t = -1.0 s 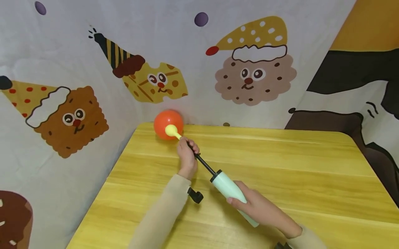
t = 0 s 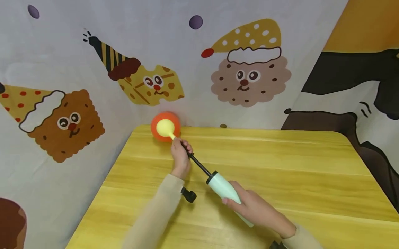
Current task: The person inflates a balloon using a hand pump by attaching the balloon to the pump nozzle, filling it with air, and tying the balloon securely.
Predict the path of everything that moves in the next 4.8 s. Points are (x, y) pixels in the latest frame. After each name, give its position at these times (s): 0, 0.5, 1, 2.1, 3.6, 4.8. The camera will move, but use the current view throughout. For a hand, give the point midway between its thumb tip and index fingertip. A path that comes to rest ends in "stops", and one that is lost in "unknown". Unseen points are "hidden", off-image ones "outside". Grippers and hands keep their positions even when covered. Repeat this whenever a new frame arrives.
yellow balloon: (165, 128) (176, 136) (150, 131) (174, 134) stops
mint green hand pump: (223, 188) (216, 181) (226, 190) (229, 189) (233, 193) (234, 193)
left hand: (180, 139) (194, 150) (171, 140) (191, 145) (189, 147) (193, 148)
right hand: (225, 192) (219, 185) (229, 197) (232, 197) (235, 200) (235, 200)

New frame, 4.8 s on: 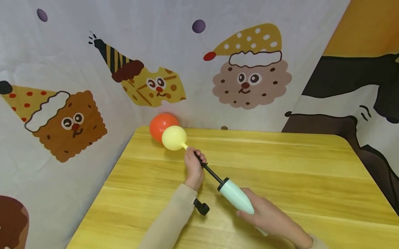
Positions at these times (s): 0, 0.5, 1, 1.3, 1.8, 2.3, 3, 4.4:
yellow balloon: (175, 138) (183, 142) (169, 131) (169, 130) (180, 138) (187, 136) (181, 138) (189, 141)
mint green hand pump: (234, 194) (223, 185) (233, 192) (233, 193) (224, 186) (226, 185) (237, 195) (234, 190)
left hand: (194, 149) (202, 155) (189, 144) (185, 143) (198, 153) (204, 152) (200, 152) (208, 155)
right hand: (236, 201) (225, 191) (236, 199) (236, 201) (226, 193) (228, 191) (240, 202) (237, 197)

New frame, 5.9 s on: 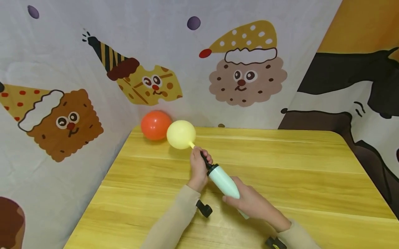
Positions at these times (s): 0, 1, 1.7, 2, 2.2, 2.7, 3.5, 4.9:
yellow balloon: (181, 135) (174, 135) (159, 129) (162, 130) (155, 135) (170, 134) (159, 131) (165, 134)
mint green hand pump: (223, 181) (222, 184) (230, 191) (232, 195) (229, 193) (219, 185) (234, 194) (234, 194)
left hand: (201, 149) (196, 150) (182, 144) (181, 144) (179, 145) (192, 150) (181, 145) (186, 147)
right hand: (225, 189) (224, 191) (235, 198) (235, 202) (231, 199) (221, 191) (237, 202) (237, 201)

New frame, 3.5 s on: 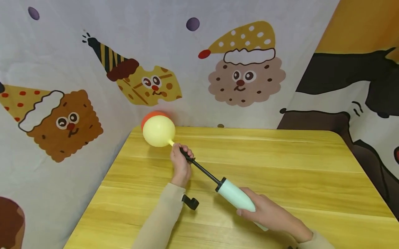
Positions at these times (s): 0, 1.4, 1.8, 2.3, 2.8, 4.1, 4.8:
yellow balloon: (159, 131) (165, 134) (174, 135) (171, 137) (161, 133) (156, 129) (167, 135)
mint green hand pump: (233, 194) (233, 194) (223, 186) (220, 183) (233, 196) (227, 189) (221, 186)
left hand: (181, 145) (186, 147) (195, 152) (194, 152) (181, 148) (181, 143) (190, 150)
right hand: (237, 201) (237, 200) (225, 192) (224, 191) (236, 201) (231, 196) (224, 193)

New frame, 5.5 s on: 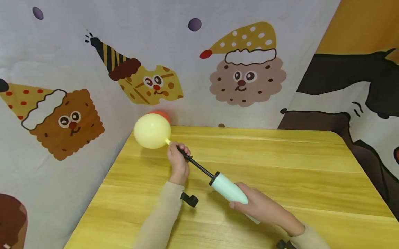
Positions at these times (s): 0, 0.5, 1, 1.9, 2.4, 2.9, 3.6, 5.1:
yellow balloon: (153, 131) (165, 140) (177, 137) (167, 144) (181, 139) (188, 133) (195, 133) (222, 133)
mint green hand pump: (227, 188) (221, 187) (216, 182) (229, 193) (268, 173) (295, 162) (294, 159) (299, 164)
left hand: (178, 144) (190, 152) (195, 153) (188, 155) (195, 153) (197, 155) (200, 158) (224, 173)
right hand: (230, 195) (225, 194) (220, 189) (233, 198) (273, 180) (302, 170) (291, 160) (220, 155)

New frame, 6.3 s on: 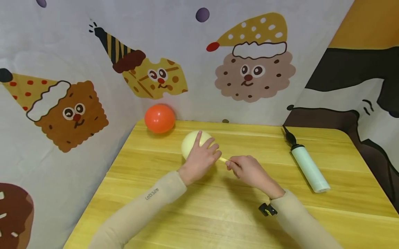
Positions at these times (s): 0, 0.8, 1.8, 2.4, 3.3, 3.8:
yellow balloon: (196, 146) (195, 154) (189, 140) (189, 151) (189, 149) (212, 175)
left hand: (215, 156) (218, 163) (209, 150) (211, 150) (209, 147) (232, 164)
right hand: (229, 168) (224, 173) (248, 171) (247, 159) (249, 155) (253, 134)

